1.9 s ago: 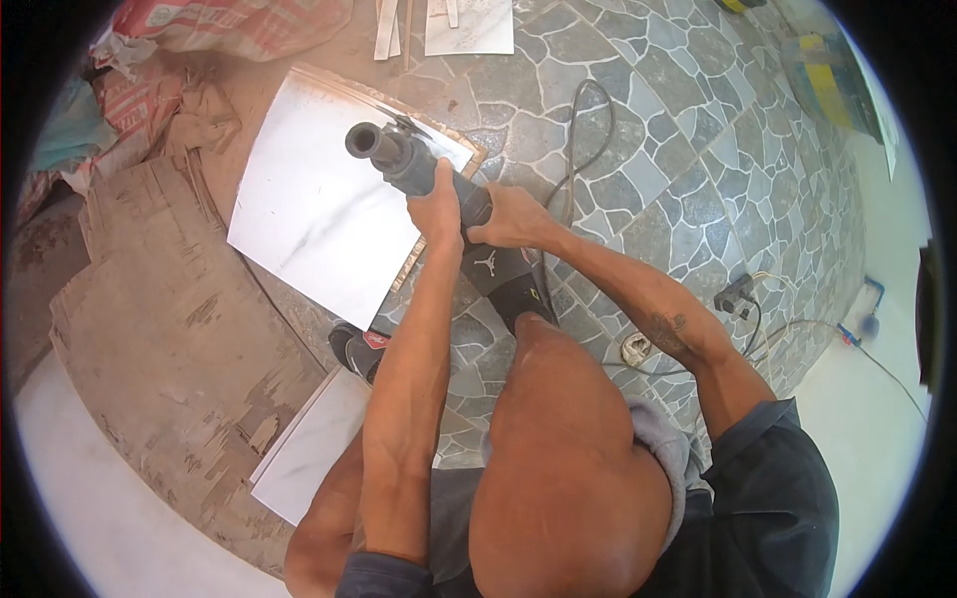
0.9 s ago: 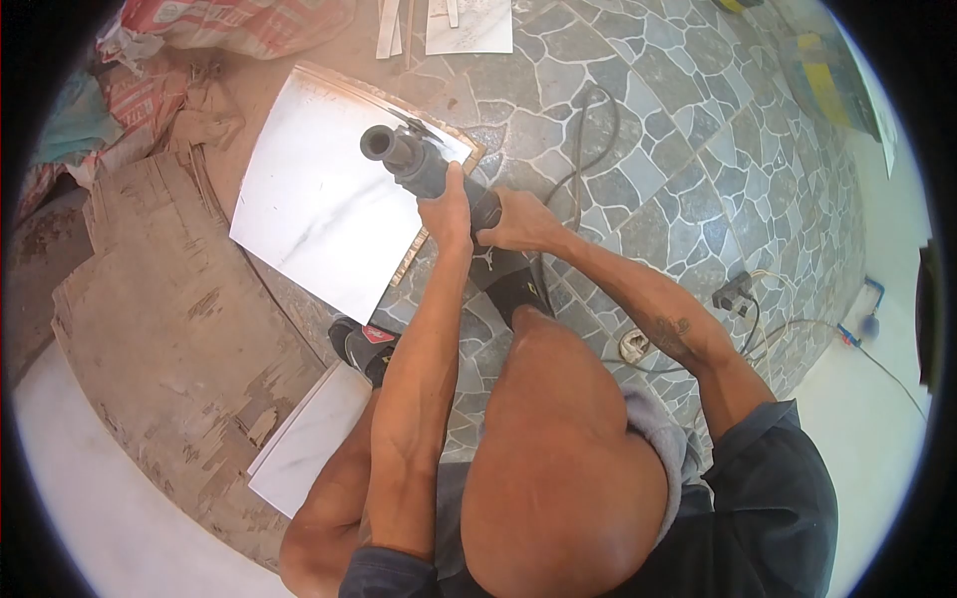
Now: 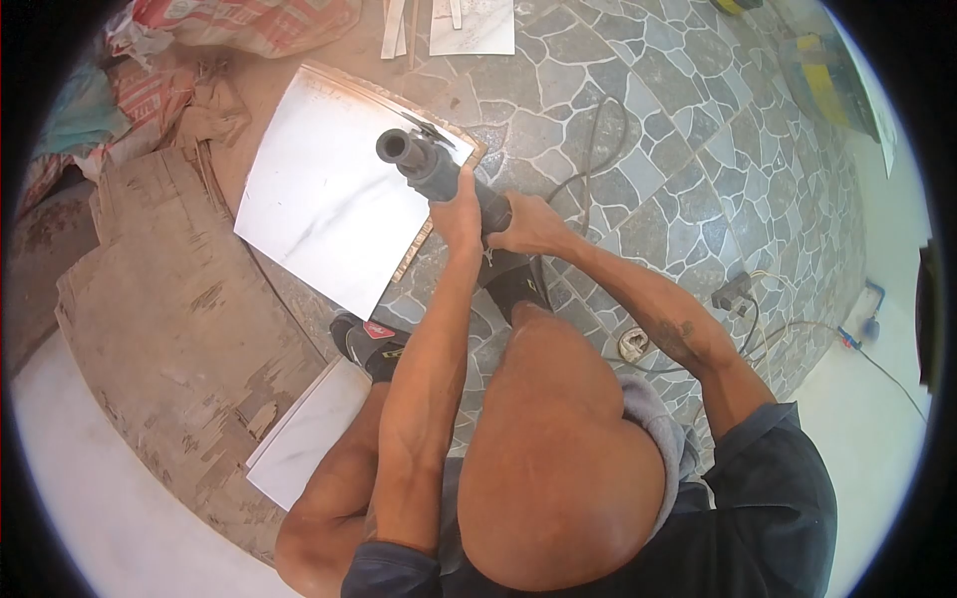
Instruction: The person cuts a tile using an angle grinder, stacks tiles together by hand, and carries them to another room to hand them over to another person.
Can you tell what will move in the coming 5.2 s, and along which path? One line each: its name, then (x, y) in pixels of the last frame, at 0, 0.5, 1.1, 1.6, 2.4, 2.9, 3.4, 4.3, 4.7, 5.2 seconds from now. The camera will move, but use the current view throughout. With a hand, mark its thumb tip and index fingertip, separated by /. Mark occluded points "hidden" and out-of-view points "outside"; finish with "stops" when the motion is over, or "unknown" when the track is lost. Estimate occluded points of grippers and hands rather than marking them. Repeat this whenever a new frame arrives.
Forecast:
angle grinder: (446, 179) (451, 183) (456, 188) (462, 193) (473, 200) (486, 209) (350, 134) (294, 99) stops
left hand: (464, 170)/(453, 179) (471, 171)/(460, 179) (477, 178)/(468, 184) (483, 182)/(472, 185) (495, 191)/(479, 192) (510, 199)/(495, 203) (370, 120)/(370, 133) (311, 84)/(317, 99) stops
right hand: (494, 240)/(507, 210) (500, 245)/(515, 214) (506, 248)/(518, 219) (512, 251)/(522, 224) (524, 261)/(533, 225) (543, 272)/(554, 236) (398, 178)/(420, 155) (328, 132)/(350, 119) stops

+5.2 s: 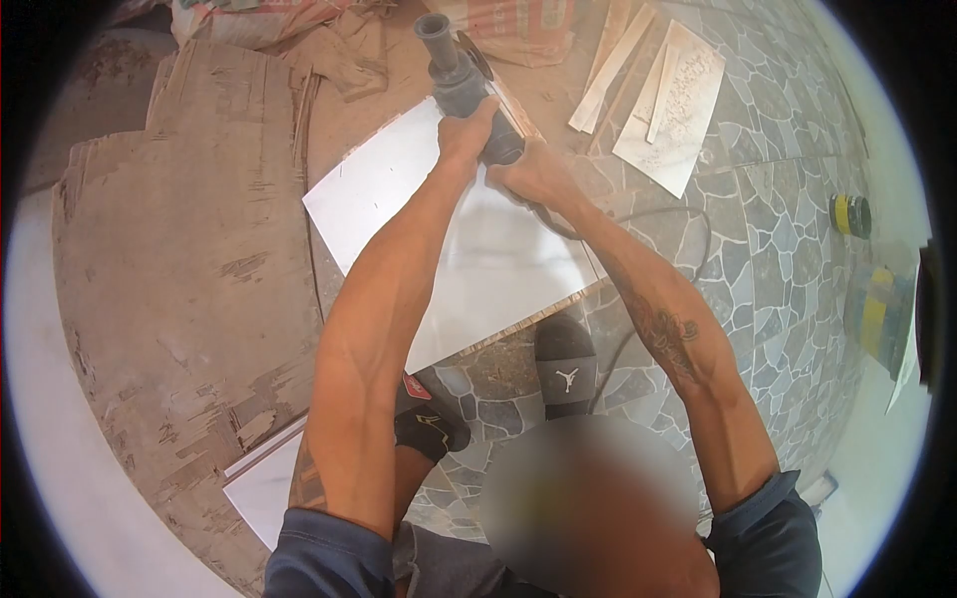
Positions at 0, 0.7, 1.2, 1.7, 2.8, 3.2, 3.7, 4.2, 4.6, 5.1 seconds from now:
angle grinder: (470, 103) (479, 115) (471, 103) (472, 105) (490, 135) (484, 124) (484, 124) (498, 147) (506, 158) (487, 125)
left hand: (494, 101)/(478, 120) (503, 114)/(487, 132) (497, 102)/(480, 123) (498, 105)/(481, 125) (515, 135)/(502, 153) (509, 123)/(498, 143) (513, 123)/(498, 145) (525, 146)/(513, 170) (532, 160)/(514, 177) (517, 125)/(502, 143)
right hand: (497, 175)/(514, 180) (507, 189)/(527, 197) (500, 175)/(519, 181) (500, 179)/(519, 185) (518, 213)/(538, 214) (512, 201)/(531, 211) (513, 200)/(534, 204) (525, 226)/(549, 218) (537, 238)/(554, 224) (515, 204)/(531, 207)

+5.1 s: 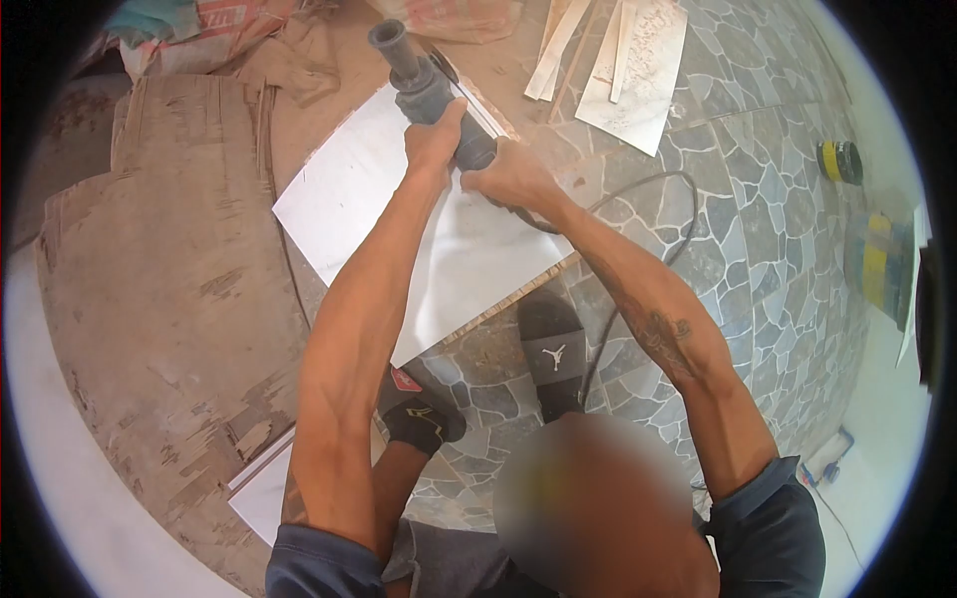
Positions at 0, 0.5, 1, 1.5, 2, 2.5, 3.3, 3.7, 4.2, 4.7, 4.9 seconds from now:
angle grinder: (435, 108) (451, 127) (449, 118) (459, 137) (478, 160) (459, 135) (480, 164) (478, 161) (484, 168) (498, 188) (490, 176)
left hand: (466, 103)/(455, 124) (479, 123)/(470, 145) (478, 117)/(467, 138) (486, 134)/(473, 154) (507, 159)/(488, 176) (490, 133)/(473, 153) (510, 162)/(493, 178) (509, 161)/(493, 173) (515, 167)/(501, 178) (528, 187)/(509, 198) (520, 175)/(503, 185)
right hand: (473, 183)/(491, 184) (490, 204)/(514, 192) (485, 198)/(506, 196) (496, 217)/(517, 209) (513, 242)/(537, 221) (498, 216)/(518, 212) (517, 247)/(542, 222) (520, 241)/(537, 224) (520, 250)/(546, 227) (537, 267)/(556, 246) (528, 259)/(550, 231)

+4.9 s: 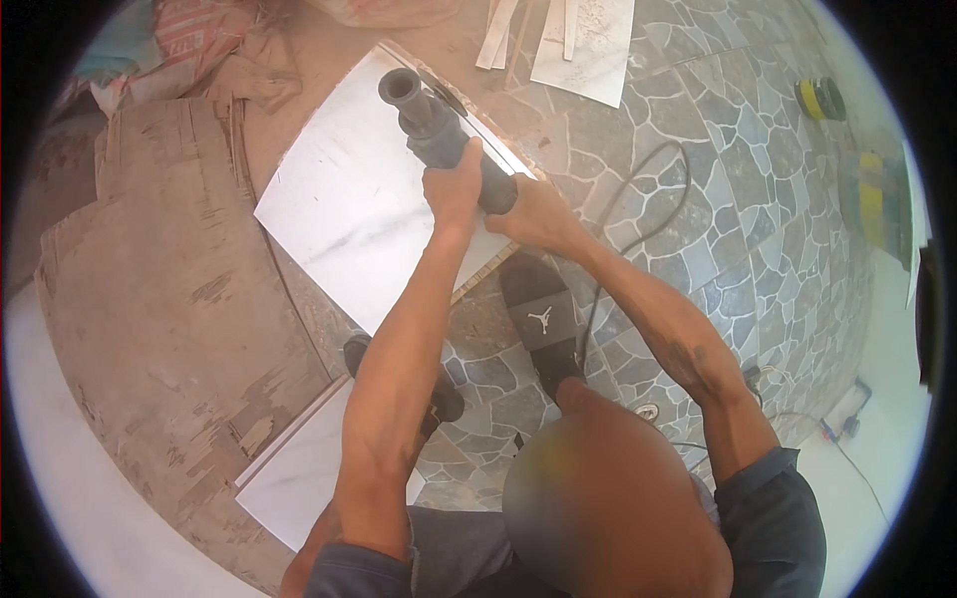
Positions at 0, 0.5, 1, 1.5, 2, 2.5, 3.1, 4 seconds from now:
angle grinder: (447, 147) (456, 157) (473, 172) (475, 174) (496, 198) (517, 221) (536, 244) (562, 273)
left hand: (476, 141)/(465, 155) (488, 151)/(475, 164) (502, 167)/(485, 178) (502, 170)/(485, 179) (522, 194)/(502, 198) (544, 217)/(518, 225) (560, 236)/(538, 239) (580, 266)/(559, 260)
right hand: (494, 221)/(517, 193) (501, 232)/(525, 204) (519, 247)/(537, 219) (520, 251)/(539, 220) (536, 276)/(554, 230) (553, 296)/(568, 256) (568, 317)/(583, 281) (590, 344)/(602, 307)

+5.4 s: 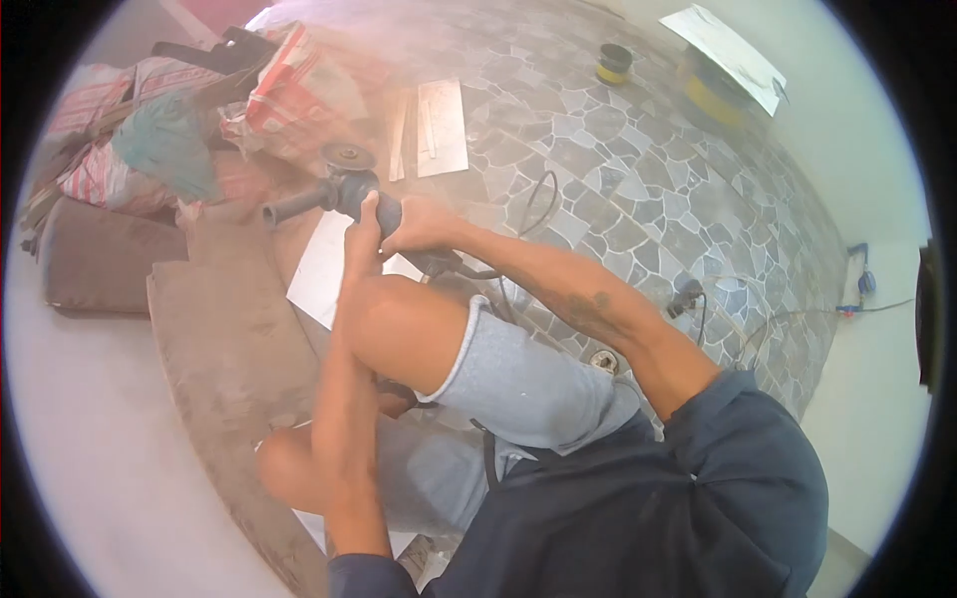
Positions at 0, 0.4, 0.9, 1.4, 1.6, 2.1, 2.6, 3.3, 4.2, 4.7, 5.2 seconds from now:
angle grinder: (356, 191) (454, 194) (485, 189) (481, 190) (480, 192) (483, 201) stops
dusty rectangular tile: (441, 127) (441, 127) (441, 127) (441, 127) (441, 127) (441, 127) (441, 127) (441, 127) (441, 127) (441, 127) (401, 133)
thin tile offcut strip: hidden (396, 206) (396, 206) (396, 206) (396, 206) (396, 206) (388, 205) (376, 132) (384, 144) stops
left hand: (380, 194)/(390, 216) (334, 284)/(319, 283) (314, 302)/(306, 294) (306, 318)/(298, 310) (304, 341)/(290, 318) (296, 358)/(281, 336) (294, 353)/(282, 335) (289, 370)/(278, 335) (257, 332)/(259, 318) (264, 312)/(265, 308) (263, 303)/(264, 305)
right hand: (388, 254)/(402, 238) (467, 232)/(482, 217) (492, 222)/(510, 203) (483, 222)/(502, 205) (483, 221)/(504, 203) (447, 247)/(454, 231) (442, 239)/(444, 233) (375, 158)/(377, 157) (404, 125)/(409, 122) (433, 121)/(449, 120) (427, 117)/(438, 126)

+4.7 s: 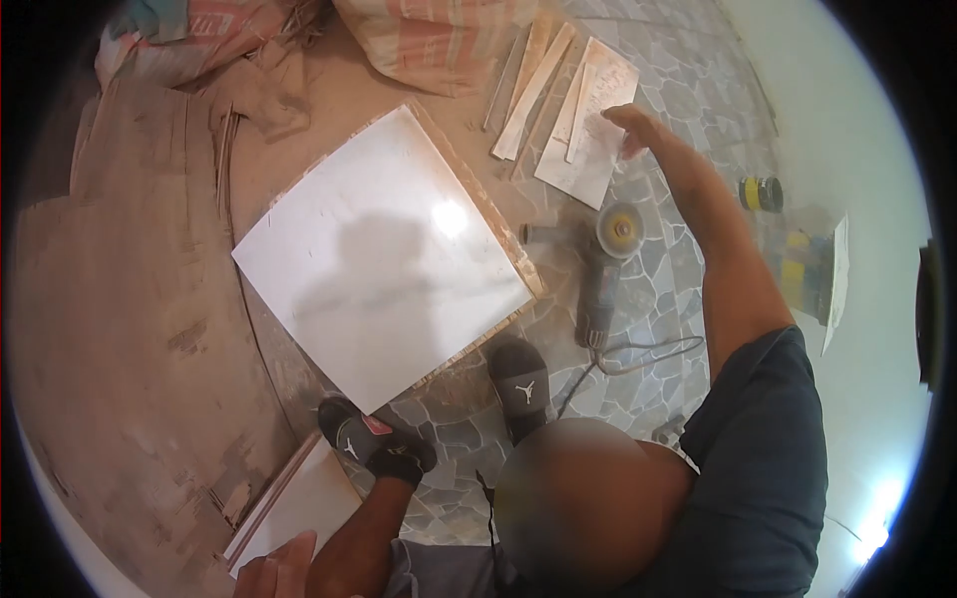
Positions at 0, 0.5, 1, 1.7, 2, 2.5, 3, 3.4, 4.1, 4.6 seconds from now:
large square white marble tile: (383, 259) (383, 259) (383, 259) (383, 259) (383, 259) (383, 259) (375, 255) (373, 269) (330, 349) (323, 567)
dusty rectangular tile: (589, 124) (567, 108) (556, 98) (605, 81) (706, 253) outside outside (478, 454) hidden hidden
left hand: outside/(315, 542) (345, 577)/(294, 512) (346, 579)/(293, 512) outside outside (307, 597)/(281, 548) (308, 355)/(301, 356) (298, 326)/(299, 331) (262, 529)/(271, 511) outside
right hand: (600, 113)/(608, 120) (587, 93)/(583, 109) (577, 83)/(576, 91) (649, 46)/(648, 50) (784, 220)/(751, 190) unknown

